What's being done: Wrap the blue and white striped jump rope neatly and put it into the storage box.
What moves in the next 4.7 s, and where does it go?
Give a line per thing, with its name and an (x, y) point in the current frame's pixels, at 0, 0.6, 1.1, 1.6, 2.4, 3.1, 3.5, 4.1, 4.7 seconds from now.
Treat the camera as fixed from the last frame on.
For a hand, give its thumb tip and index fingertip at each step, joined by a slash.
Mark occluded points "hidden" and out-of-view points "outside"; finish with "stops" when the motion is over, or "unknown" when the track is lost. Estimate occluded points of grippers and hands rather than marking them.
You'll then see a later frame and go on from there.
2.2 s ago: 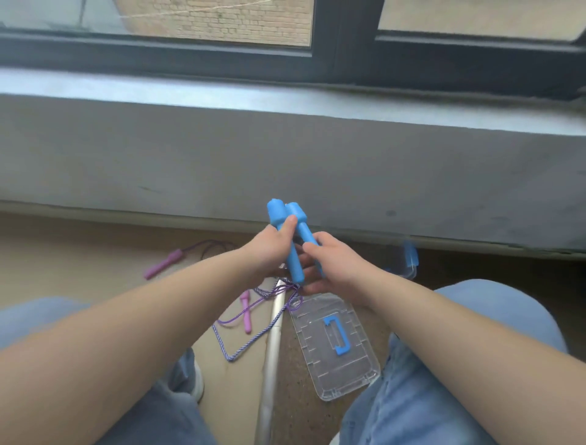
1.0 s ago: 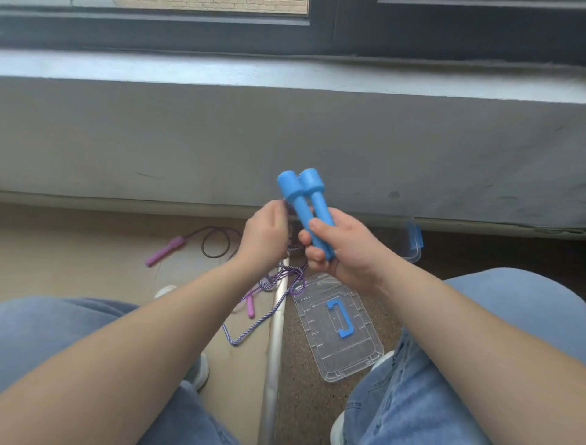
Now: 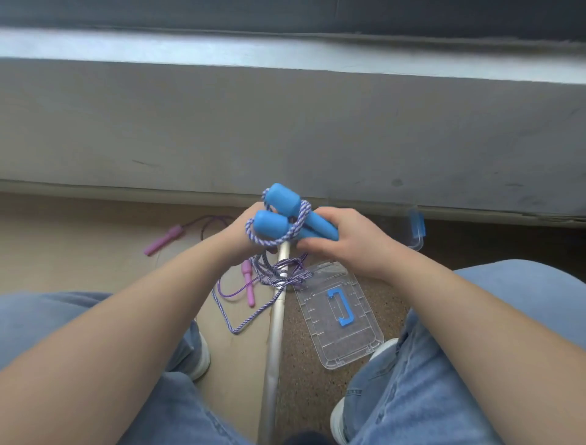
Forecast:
blue and white striped jump rope with blue handles: (296, 222) (284, 281) (312, 205) (291, 275) (318, 227) (306, 212) (303, 258) (304, 211) (289, 287)
left hand: (282, 237)/(289, 224) (306, 225)/(263, 229) (300, 228)/(292, 248) (316, 241)/(281, 238) (314, 248)/(284, 249) (264, 216)/(266, 232) (311, 237)/(278, 238) (294, 230)/(291, 241) (315, 238)/(277, 236)
right hand: (296, 244)/(304, 237) (313, 290)/(304, 283) (325, 227)/(332, 225) (316, 281)/(323, 274) (326, 248)/(333, 238) (308, 242)/(311, 237) (320, 267)/(321, 258) (309, 247)/(314, 241) (304, 292)/(313, 285)

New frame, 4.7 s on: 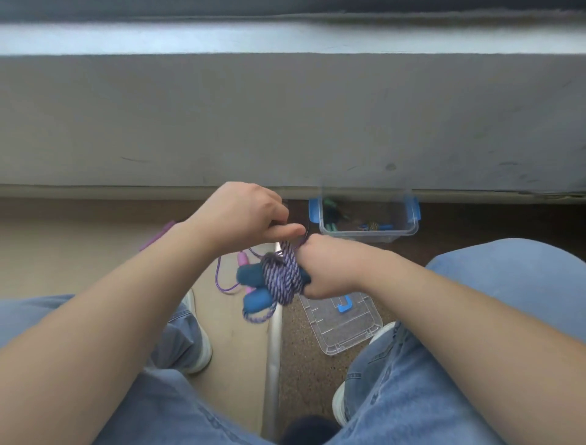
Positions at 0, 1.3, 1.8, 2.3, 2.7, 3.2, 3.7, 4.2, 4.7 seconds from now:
blue and white striped jump rope with blue handles: (281, 276) (298, 228) (289, 215) (292, 218) (289, 220) (302, 222) (309, 220) (292, 239) (297, 239)
left hand: (304, 225)/(266, 225) (295, 215)/(263, 221) (278, 191)/(253, 195) (284, 196)/(268, 199) (277, 191)/(282, 203) (285, 205)/(290, 188) (284, 208)/(297, 183) (278, 203)/(281, 194) (278, 216)/(283, 213)
right hand: (296, 280)/(306, 273) (302, 242)/(321, 237) (300, 237)/(315, 236) (289, 236)/(288, 185) (286, 226)/(290, 213) (313, 193)/(315, 209) (331, 184)/(327, 195) (307, 209)/(306, 228) (304, 218)/(307, 229)

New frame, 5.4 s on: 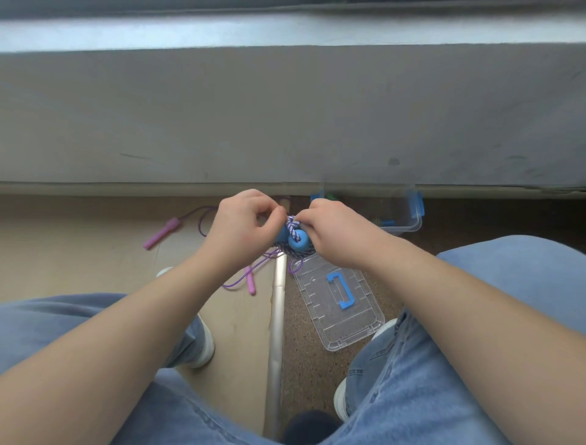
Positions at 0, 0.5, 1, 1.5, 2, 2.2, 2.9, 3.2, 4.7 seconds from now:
blue and white striped jump rope with blue handles: (297, 240) (294, 240) (295, 237) (301, 240) (297, 246) (298, 256) (292, 235) (294, 236) (303, 223)
left hand: (279, 208)/(283, 220) (280, 212)/(289, 207) (272, 220)/(290, 213) (285, 226)/(294, 216) (278, 214)/(281, 215) (277, 218)/(283, 221) (287, 212)/(299, 221) (287, 217)/(295, 227) (290, 197)/(290, 213)
right hand: (302, 220)/(299, 228) (303, 216)/(297, 226) (298, 220)/(287, 215) (300, 220)/(296, 220) (281, 240)/(289, 215) (282, 256)/(293, 228) (294, 251)/(301, 231) (297, 254)/(297, 231) (295, 238)/(304, 223)

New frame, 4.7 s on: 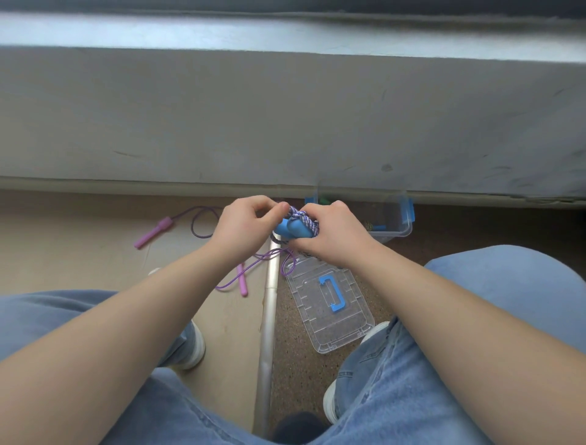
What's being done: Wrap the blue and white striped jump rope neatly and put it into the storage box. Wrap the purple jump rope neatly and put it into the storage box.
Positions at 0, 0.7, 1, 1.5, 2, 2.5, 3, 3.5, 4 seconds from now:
blue and white striped jump rope with blue handles: (297, 226) (340, 225) (349, 213) (365, 210) stops
purple jump rope with pink handles: (240, 275) (240, 275) (240, 275) (240, 275) (201, 214) (188, 201) (183, 194) (165, 140) hidden
left hand: (286, 201)/(285, 217) (312, 212)/(313, 214) (311, 210)/(312, 211) (256, 228)/(261, 227) (201, 240)/(205, 239) (176, 233)/(165, 221) (218, 237)/(208, 235) (237, 212)/(237, 201) (288, 190)/(282, 193)
right hand: (290, 241)/(298, 227) (340, 198)/(348, 210) (362, 202)/(364, 210) (287, 234)/(282, 236) (229, 257)/(232, 259) (216, 227)/(219, 226) (224, 230)/(222, 235) (257, 210)/(252, 213) (291, 197)/(294, 199)

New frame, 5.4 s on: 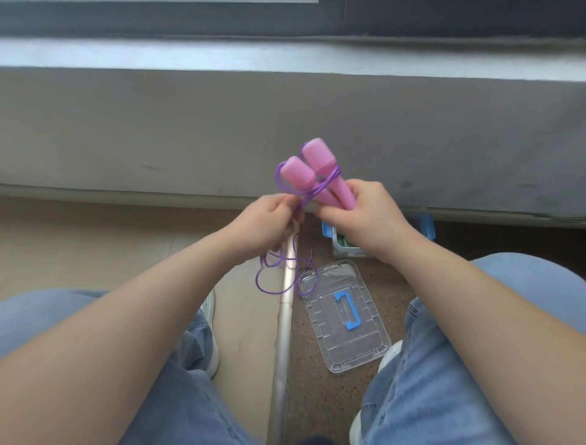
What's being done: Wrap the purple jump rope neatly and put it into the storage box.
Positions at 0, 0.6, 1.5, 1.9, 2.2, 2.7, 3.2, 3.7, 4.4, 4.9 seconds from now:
purple jump rope with pink handles: (320, 184) (293, 274) (326, 224) (300, 274) (318, 206) (322, 227) (306, 243) (329, 226) (317, 213) (334, 219)
left hand: (298, 205)/(298, 225) (316, 262)/(291, 236) (315, 239)/(291, 242) (322, 209)/(283, 230) (301, 217)/(297, 229) (329, 248)/(308, 245) (309, 207)/(288, 226) (330, 245)/(299, 247) (293, 226)/(295, 233) (323, 237)/(295, 234)
right hand: (319, 209)/(330, 212) (316, 278)/(324, 277) (337, 241)/(344, 235) (315, 284)/(322, 278) (321, 240)/(330, 238) (330, 246)/(337, 242) (316, 270)/(323, 264) (334, 243)/(342, 240) (318, 243)/(334, 241) (338, 235)/(348, 233)

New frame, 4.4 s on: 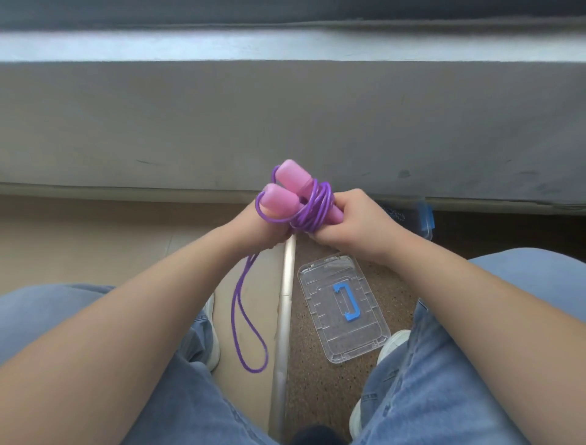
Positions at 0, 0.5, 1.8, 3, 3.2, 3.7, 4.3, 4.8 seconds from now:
purple jump rope with pink handles: (309, 205) (328, 210) (319, 204) (300, 230) (301, 230) (305, 226) (303, 220) (316, 239)
left hand: (287, 218)/(289, 225) (317, 228)/(289, 227) (301, 224)/(288, 233) (306, 186)/(283, 207) (304, 189)/(280, 217) (289, 178)/(295, 209) (287, 194)/(286, 197) (300, 208)/(294, 208)
right hand: (312, 235)/(328, 232) (334, 226)/(344, 224) (322, 224)/(332, 226) (310, 247)/(325, 250) (307, 250)/(314, 243) (292, 223)/(299, 213) (301, 213)/(301, 211) (303, 211)/(295, 215)

